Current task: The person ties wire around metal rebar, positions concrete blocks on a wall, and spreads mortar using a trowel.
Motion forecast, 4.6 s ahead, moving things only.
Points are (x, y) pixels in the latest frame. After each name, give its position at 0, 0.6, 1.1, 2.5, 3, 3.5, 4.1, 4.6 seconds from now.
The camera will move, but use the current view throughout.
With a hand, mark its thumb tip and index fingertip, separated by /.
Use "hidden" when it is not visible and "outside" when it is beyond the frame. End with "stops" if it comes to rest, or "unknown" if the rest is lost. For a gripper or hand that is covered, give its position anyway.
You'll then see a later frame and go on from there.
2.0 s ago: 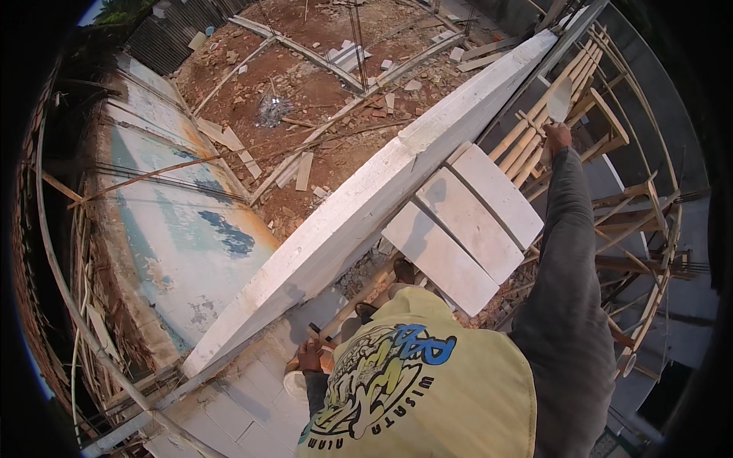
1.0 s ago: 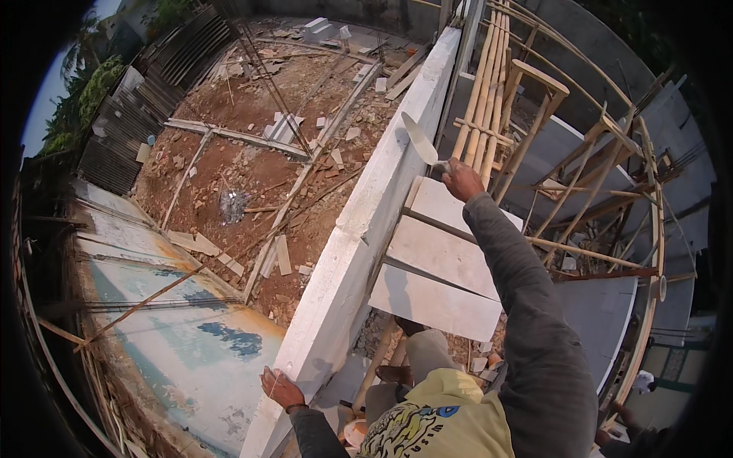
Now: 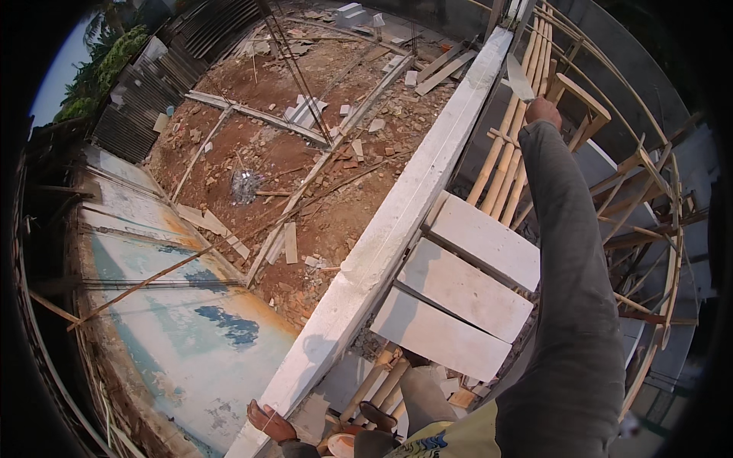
metal trowel with wooden handle: (521, 84) (503, 72) (420, 176) (539, 218) (487, 87) (490, 45) (488, 52) (486, 69)
left hand: (266, 410)/(254, 404) (261, 408)/(256, 406) (261, 406)/(257, 403) (265, 385)/(265, 387) (280, 375)/(278, 376) (292, 394)/(284, 392) (296, 398)/(282, 389) (292, 399)/(286, 396)
right hand: (534, 108)/(534, 106) (507, 99)/(515, 96) (468, 197)/(466, 187) (540, 262)/(542, 258) (503, 111)/(510, 118) (503, 81)/(505, 78) (514, 75)/(514, 67) (514, 83)/(517, 79)

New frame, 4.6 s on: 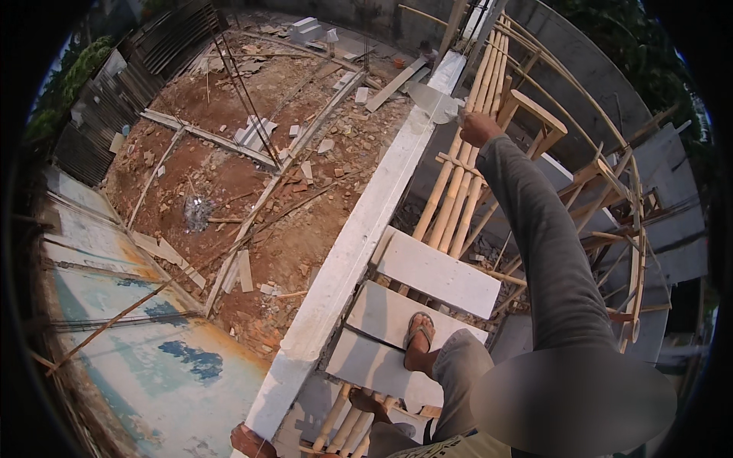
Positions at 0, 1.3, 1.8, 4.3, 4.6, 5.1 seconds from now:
metal trowel with wooden handle: (439, 105) (340, 292) (433, 136) (416, 290) (263, 431) outside
left hand: (261, 442)/(256, 439) (245, 427)/(246, 428) (248, 426)/(247, 424) outside outside outside
right hand: (469, 121)/(472, 116) (406, 296)/(393, 279) (454, 162)/(461, 154) (433, 317)/(438, 319) (304, 449)/(307, 443) outside

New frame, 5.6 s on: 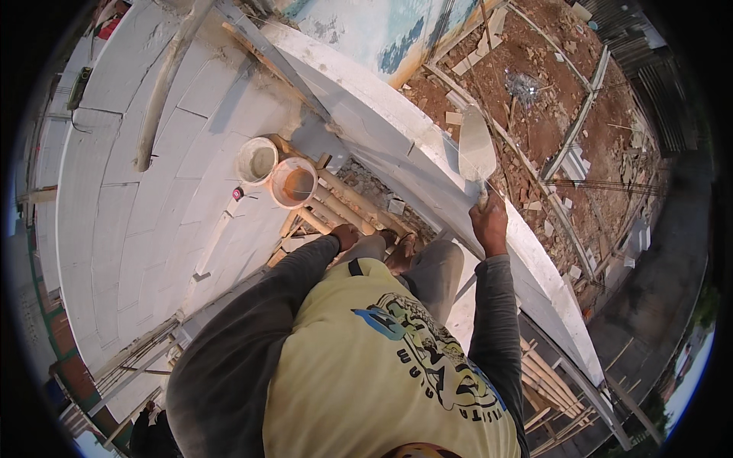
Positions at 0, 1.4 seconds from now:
metal trowel with wooden handle: (476, 152) (300, 34)
left hand: (358, 235)/(356, 233) (282, 256)/(286, 259)
right hand: (477, 209)/(492, 184) (299, 53)/(306, 53)

